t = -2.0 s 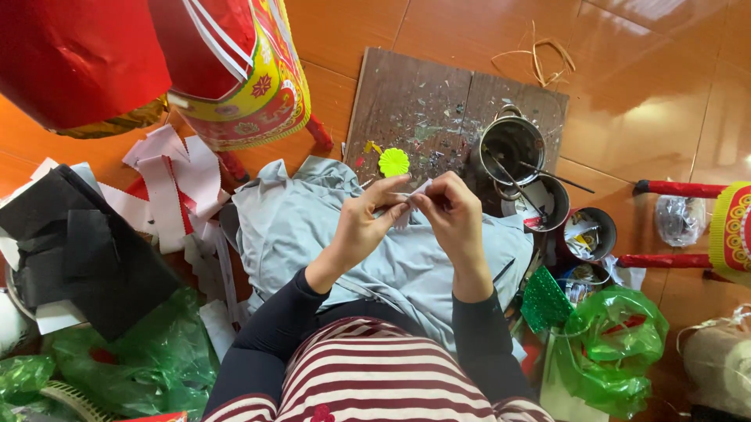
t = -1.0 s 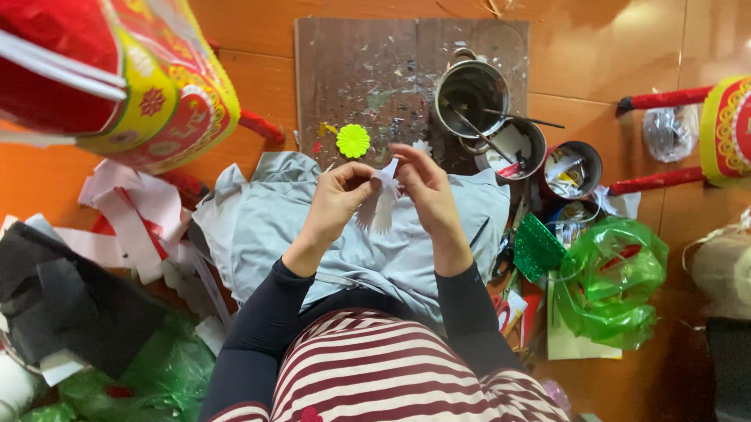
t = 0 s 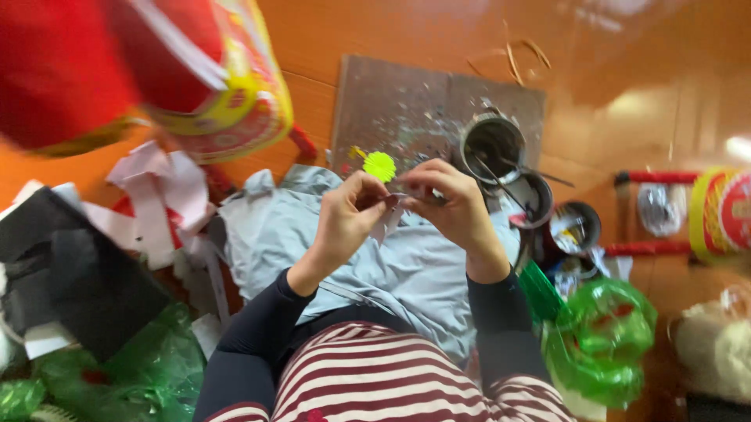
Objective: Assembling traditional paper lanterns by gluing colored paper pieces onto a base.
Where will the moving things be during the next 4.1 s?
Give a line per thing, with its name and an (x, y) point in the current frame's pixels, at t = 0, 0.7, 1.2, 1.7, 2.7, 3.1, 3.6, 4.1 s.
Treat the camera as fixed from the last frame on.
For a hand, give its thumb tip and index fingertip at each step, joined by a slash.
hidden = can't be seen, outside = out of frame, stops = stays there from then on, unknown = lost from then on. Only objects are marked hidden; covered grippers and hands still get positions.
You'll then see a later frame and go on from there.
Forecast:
white feathered paper cutout: (386, 216) (32, 107) outside outside outside stops
left hand: (387, 201)/(381, 197) (174, 190)/(50, 140) (147, 38)/outside (126, 36)/outside (36, 36)/outside outside outside (89, 153)/(51, 55)
right hand: (417, 192)/(417, 176) (105, 6)/outside unknown

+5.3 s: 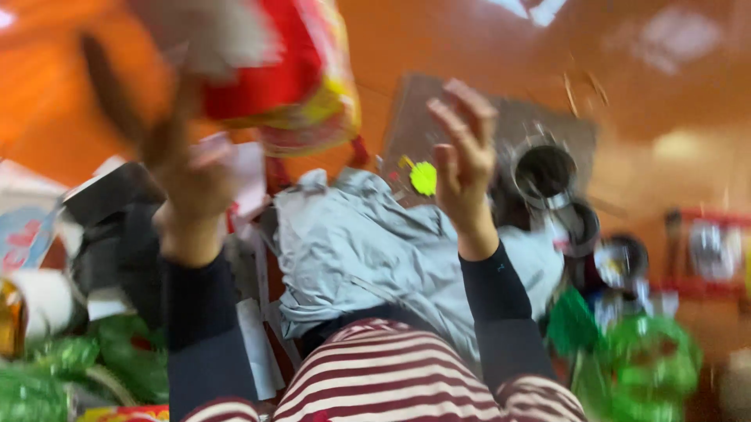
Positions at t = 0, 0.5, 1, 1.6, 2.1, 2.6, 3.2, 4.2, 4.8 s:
paper eye cutout: hidden hidden hidden hidden hidden hidden hidden (361, 194) (155, 121)
paper eye cutout: hidden hidden hidden hidden hidden hidden hidden (394, 191) (366, 102)
left hand: (150, 142)/(134, 79) (289, 207)/(292, 201) (395, 226)/(397, 217) (390, 240)/(392, 229) (390, 240)/(392, 229) (389, 244)/(392, 231) (427, 240)/(431, 233) (356, 195)/(361, 189) (150, 123)/(139, 118)
right hand: (446, 149)/(437, 104) (602, 268)/(606, 263) (573, 217)/(576, 220) (533, 185)/(532, 179) (549, 188)/(554, 188) (542, 195)/(543, 194) (552, 218)/(550, 216) (396, 197)/(399, 191) (368, 108)/(372, 94)

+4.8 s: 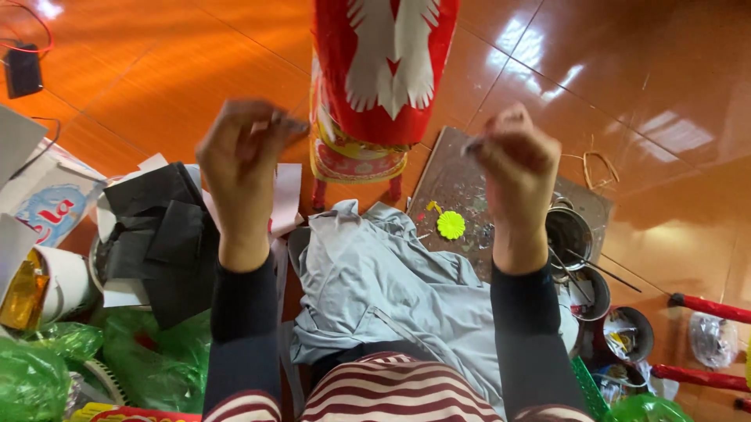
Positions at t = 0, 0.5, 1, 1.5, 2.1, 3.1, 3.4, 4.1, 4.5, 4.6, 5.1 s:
paper eye cutout: (286, 123) (335, 40) (332, 40) (335, 45) (333, 52) hidden hidden hidden hidden hidden hidden
paper eye cutout: (473, 145) (464, 43) (447, 34) (447, 40) (443, 40) hidden hidden hidden hidden hidden hidden
left hand: (281, 124)/(275, 117) (328, 39)/(305, 35) (335, 42)/(321, 36) (313, 71)/(326, 40) (306, 68)/(327, 35) (399, 265)/(404, 257) (419, 269)/(423, 260) (328, 221)/(325, 219) (230, 271)/(226, 266) (230, 285)/(225, 282) (252, 300)/(249, 300)
right hand: (474, 150)/(481, 140) (473, 45)/(487, 56) (456, 39)/(462, 31) (457, 51)/(461, 26) (459, 46)/(457, 19) (607, 356)/(601, 362) (586, 392)/(585, 388) (610, 295)/(611, 289) (562, 272)/(560, 256) (554, 269)/(553, 257) (549, 260)/(544, 259)

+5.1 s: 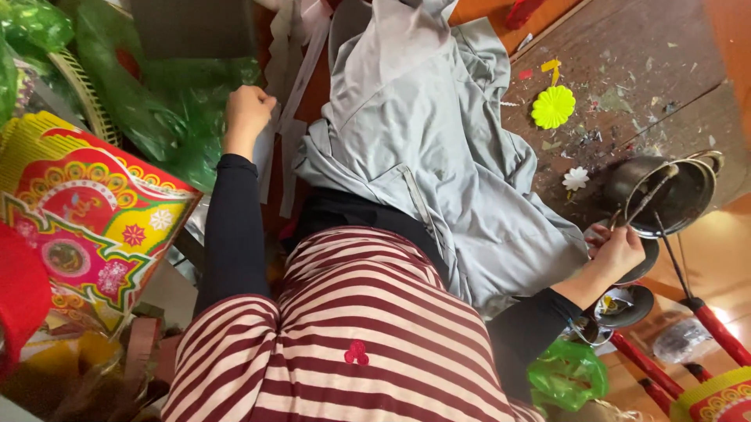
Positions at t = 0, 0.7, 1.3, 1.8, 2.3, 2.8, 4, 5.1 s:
green plastic bag: (568, 373) (568, 373) (568, 373) (600, 396) outside stops
long green foil strip with white back: hidden hidden hidden hidden hidden (623, 310) (522, 157) (537, 125)
neon yellow paper flower: (553, 107) (553, 107) (553, 107) (553, 107) (553, 107) (553, 107) (575, 140) (608, 259)
left hand: (271, 102)/(268, 100) (469, 120)/(472, 119) (480, 187)/(480, 185) (469, 171)/(458, 168) (475, 172)/(465, 172) (547, 217)/(558, 211) (468, 135)/(475, 130) (453, 78)/(455, 72)
right hand: (621, 222)/(615, 218) (612, 305)/(623, 304) (530, 315)/(531, 313) (566, 353)/(566, 356) (517, 339)/(521, 344) (597, 318)/(604, 328) (560, 165)/(571, 151) (636, 189)/(633, 174)

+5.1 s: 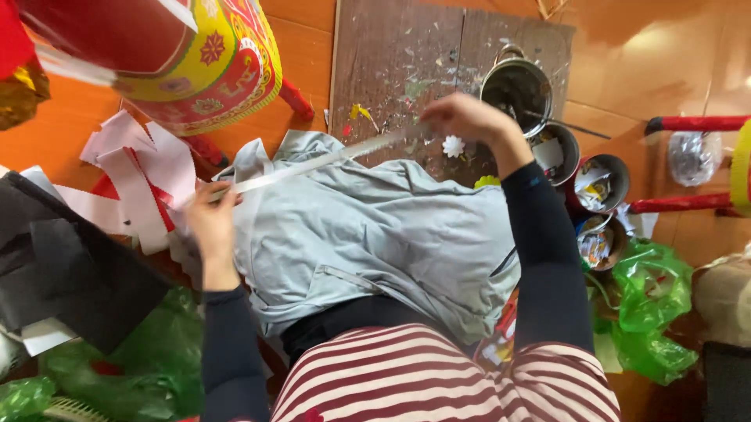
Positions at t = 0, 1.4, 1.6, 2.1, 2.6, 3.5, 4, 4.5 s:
long green foil strip with white back: (317, 162) (359, 119) (360, 119) (359, 118) (362, 112) (374, 109) (382, 112) (380, 108)
glue brush stick: hidden (485, 129) (488, 124) (366, 155) (397, 126) (444, 90) (469, 71) (523, 132)
left hand: (235, 187)/(232, 183) (293, 154)/(293, 150) (290, 156)/(290, 152) (292, 155)/(290, 151) (292, 158)/(293, 150) (302, 156)/(301, 151) (307, 157)/(306, 156) (352, 161)/(352, 157)
right hand: (426, 135)/(417, 127) (478, 159)/(484, 150) (483, 156)/(476, 155) (394, 175)/(388, 165) (417, 153)/(412, 141) (456, 117)/(453, 105) (474, 105)/(472, 94) (455, 162)/(453, 153)

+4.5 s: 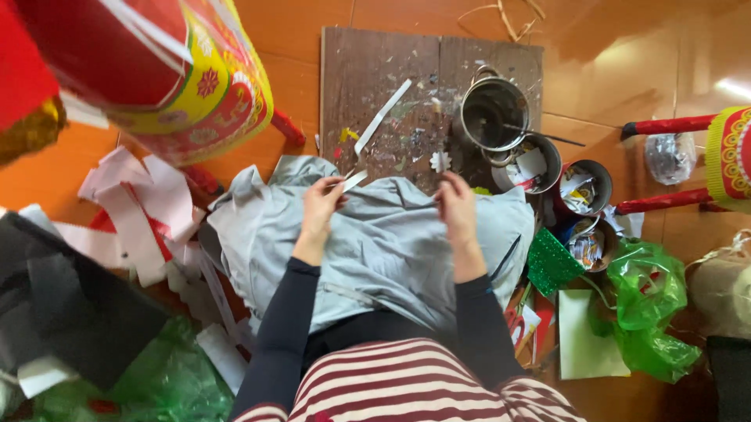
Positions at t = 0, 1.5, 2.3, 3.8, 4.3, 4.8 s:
long green foil strip with white back: (368, 132) (365, 141) (378, 157) (38, 181) (120, 158) (181, 161)
glue brush stick: (507, 152) (406, 222) (472, 166) stops
left hand: (343, 185)/(343, 181) (372, 174)/(377, 173) (369, 190)/(366, 169) outside outside outside
right hand: (444, 183)/(441, 174) (428, 261)/(423, 243) (435, 175)/(434, 149) (497, 37)/(487, 37) outside outside

